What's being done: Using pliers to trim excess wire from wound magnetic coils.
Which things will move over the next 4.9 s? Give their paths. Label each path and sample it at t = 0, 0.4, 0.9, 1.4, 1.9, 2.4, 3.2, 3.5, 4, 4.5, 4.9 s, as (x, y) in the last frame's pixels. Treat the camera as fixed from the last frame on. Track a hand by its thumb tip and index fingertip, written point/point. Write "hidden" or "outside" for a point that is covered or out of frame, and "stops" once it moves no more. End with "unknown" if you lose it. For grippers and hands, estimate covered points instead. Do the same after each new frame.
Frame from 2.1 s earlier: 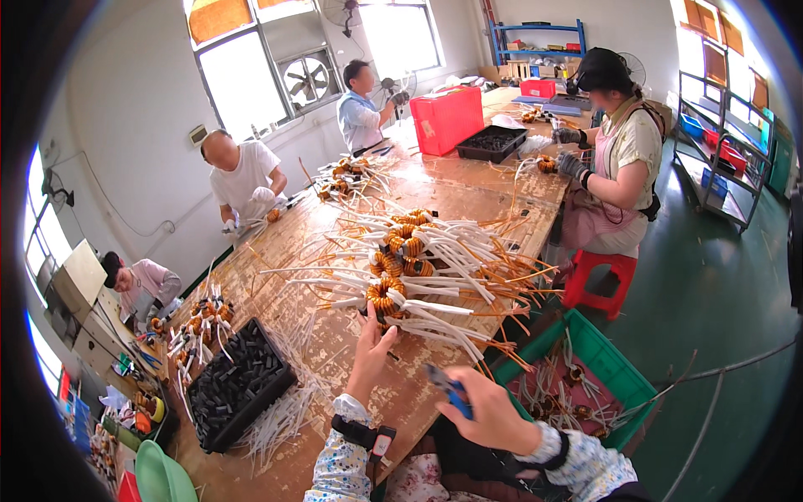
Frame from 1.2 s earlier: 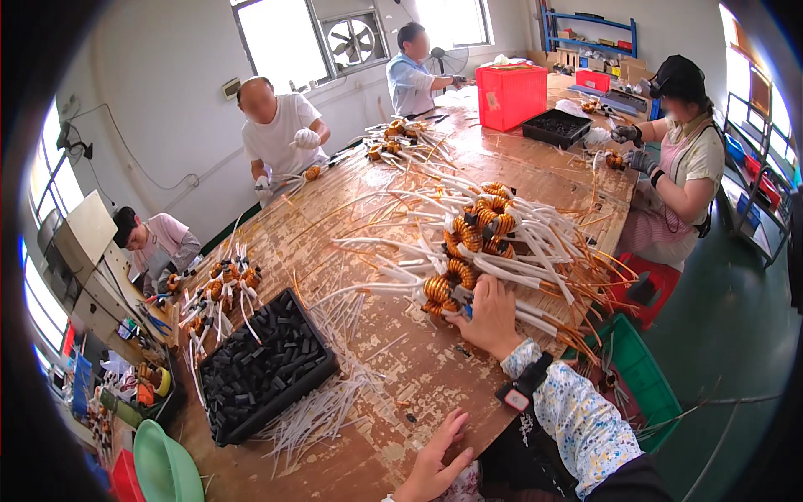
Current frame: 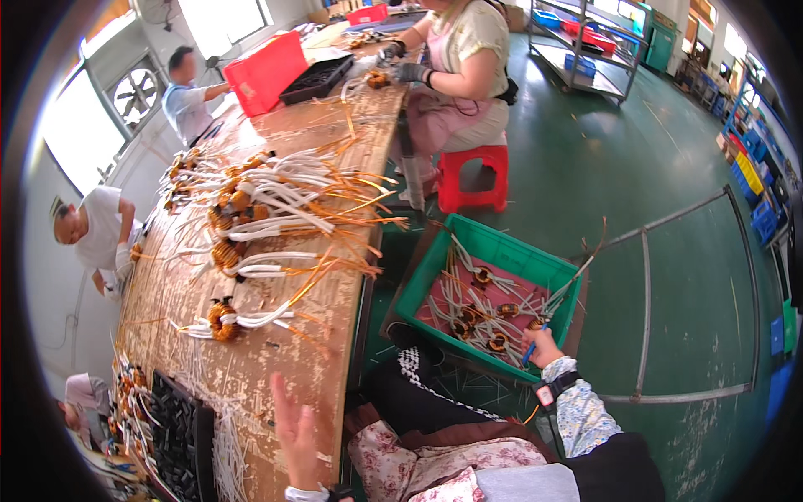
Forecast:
blue-handled cutting pliers: (532, 348) (549, 360) (529, 326) (494, 311) (454, 346) (219, 461) (425, 387) (415, 406) (440, 411) (418, 411) (441, 401)
copper coil with white leads: (498, 341) (498, 341) (484, 332) hidden hidden hidden (379, 451) (385, 459) (386, 460) (392, 460) (385, 460)
left hand: (310, 411)/(281, 379) (305, 328)/(288, 301) (342, 363)/(332, 327) (409, 411)/(411, 397) (420, 409)/(419, 394) (429, 451)/(416, 426) (392, 465)/(371, 430) (399, 468)/(372, 441) (399, 469)/(382, 441) (402, 469)/(387, 437) (394, 468)/(381, 439)
right hand: (524, 328)/(526, 330) (523, 376)/(539, 366) (517, 341)/(521, 328) (480, 306)/(493, 294) (397, 410)/(424, 319) outside/(188, 441) (434, 392)/(410, 380) (427, 411)/(393, 396) (440, 413)/(429, 405) (429, 411)/(397, 402) (435, 414)/(435, 406)

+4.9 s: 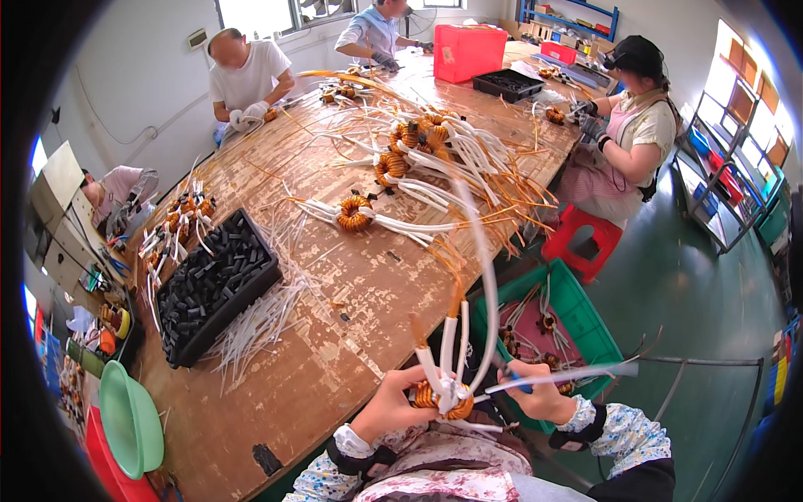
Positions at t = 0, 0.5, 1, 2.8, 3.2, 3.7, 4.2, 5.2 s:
blue-handled cutting pliers: (512, 375) (479, 428) (475, 437) (402, 213) (428, 208) (555, 388) (547, 372) (686, 256)
copper coil with white leads: (443, 398) (413, 392) (421, 410) (384, 196) (394, 198) stops
copper coil with white leads: hidden hidden hidden hidden hidden (519, 346) (519, 346) (489, 404)
left hand: (441, 411)/(449, 380) (402, 402)/(395, 364) (411, 419)/(418, 389) (387, 282)/(372, 237) (412, 306)/(405, 271) (391, 298)/(391, 265) (423, 324)/(428, 285) (504, 425)/(512, 350)
right hand: (501, 384)/(503, 378) (477, 415)/(463, 457) (465, 421)/(464, 453) (416, 206)/(421, 196) (432, 216)/(440, 199) (548, 394)/(555, 394) (541, 363)/(542, 368) (721, 233)/(696, 244)

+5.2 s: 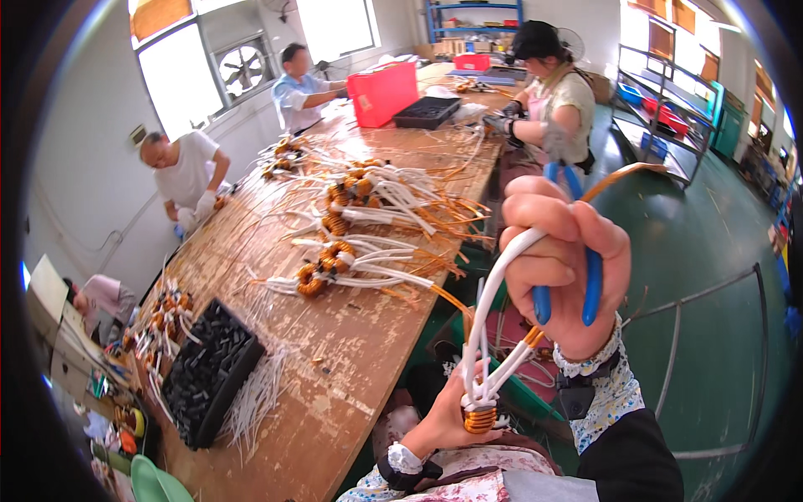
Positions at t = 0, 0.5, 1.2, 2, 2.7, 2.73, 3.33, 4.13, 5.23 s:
blue-handled cutting pliers: (567, 232) (481, 345) (488, 383) (501, 374) (476, 363) (476, 364) (451, 416) (446, 421) (412, 388)
copper coil with white leads: (479, 414) (406, 399) (430, 395) (437, 392) (433, 395) (433, 395) (387, 356) (390, 364) (377, 352)
left hand: (498, 428)/(482, 360) (430, 408)/(379, 363) (441, 398)/(433, 362) (451, 401)/(448, 360) (447, 405)/(439, 363) (448, 405)/(441, 361) (422, 368)/(373, 319) (424, 376)/(376, 328) (383, 357)/(348, 339)
right hand: (597, 196)/(580, 215) (461, 360)/(467, 340) (488, 402)/(488, 365) (509, 378)/(502, 360) (481, 362)/(476, 347) (481, 363)/(478, 348) (456, 396)/(429, 438) (452, 403)/(418, 447) (410, 389)/(427, 372)

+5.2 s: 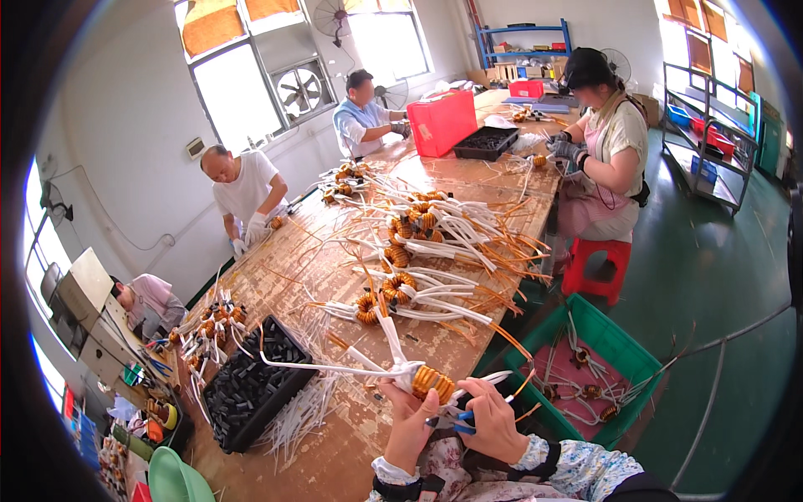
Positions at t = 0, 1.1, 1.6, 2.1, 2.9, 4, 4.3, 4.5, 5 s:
blue-handled cutting pliers: (458, 419) (438, 271) (516, 335) (589, 431) (546, 416) (548, 409) (549, 407) (565, 397) (603, 367)
copper coil with white leads: (429, 384) (411, 260) stops
copper coil with white leads: (550, 392) (550, 392) (550, 392) (550, 392) (550, 392) (546, 395) (545, 392) (553, 385) (581, 356)
left hand: (434, 390)/(402, 370) (457, 390)/(463, 380) (460, 395)/(466, 386) (440, 398)/(447, 390) (438, 404)/(444, 397) (440, 406)/(445, 401) (437, 410)/(442, 404) (441, 406)/(445, 398) (508, 419)/(515, 408)
right hand: (456, 421)/(474, 405) (439, 285)/(448, 261) (507, 332)/(514, 324) (585, 437)/(592, 437) (543, 415)/(549, 421) (535, 411)/(542, 418) (543, 411)/(546, 417) (557, 402)/(555, 407) (598, 358)/(600, 371)

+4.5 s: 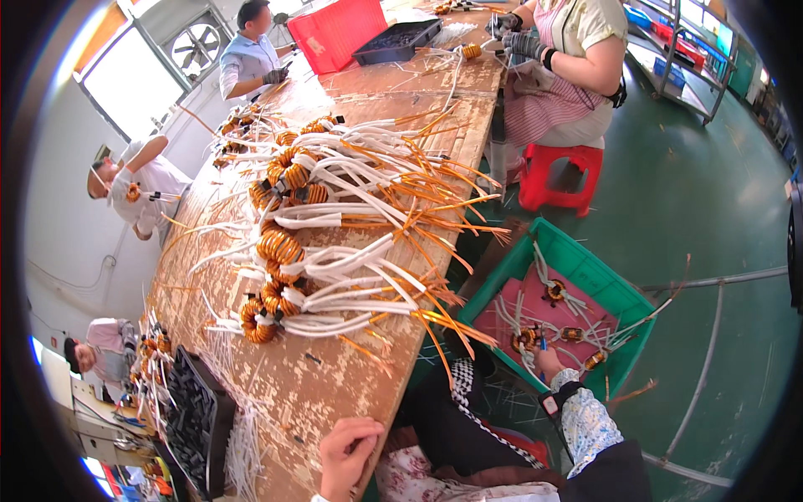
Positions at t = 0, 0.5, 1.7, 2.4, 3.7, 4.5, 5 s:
blue-handled cutting pliers: (543, 344) (596, 404) outside outside (455, 484) (466, 476) (475, 464)
copper coil with white leads: (527, 339) (553, 400) (433, 393) (391, 455) (407, 468) (420, 461) (424, 458)
left hand: (377, 435)/(379, 427) (466, 441)/(473, 428) (402, 365)/(388, 360) (412, 477)/(348, 427) (434, 478)/(393, 445) (445, 473)/(405, 443) (448, 475)/(410, 445)
right hand: (534, 350)/(532, 356) (589, 393)/(591, 407) outside outside (462, 490)/(451, 467) (483, 473)/(463, 459) (471, 471)/(466, 459)

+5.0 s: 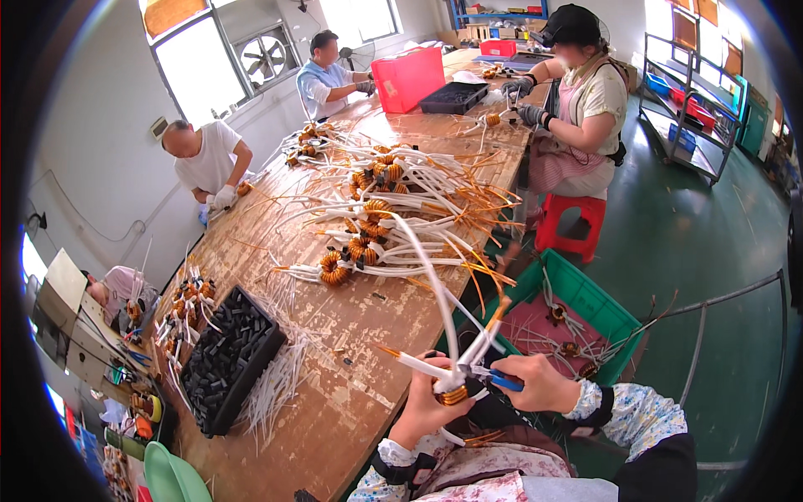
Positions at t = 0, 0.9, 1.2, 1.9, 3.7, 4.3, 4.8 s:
blue-handled cutting pliers: (498, 378) (466, 424) (464, 424) (458, 401) (596, 388) (577, 385) (640, 259)
copper coil with white leads: (452, 390) (413, 371) (419, 374) (413, 360) (390, 185) stops
copper coil with white leads: (588, 369) (588, 369) (588, 369) (588, 369) (588, 369) (587, 371) (613, 326)
left hand: (472, 401)/(448, 362) (439, 376)/(404, 338) (445, 379)/(408, 341) (412, 357)/(388, 336) (429, 372)/(428, 343) (432, 363)/(400, 326) (449, 374)/(446, 343)
right hand: (494, 386)/(492, 372) (468, 404)/(438, 440) (463, 406)/(436, 437) (441, 409)/(464, 384) (591, 395)/(598, 397) (565, 387)/(566, 393) (630, 267)/(633, 266)

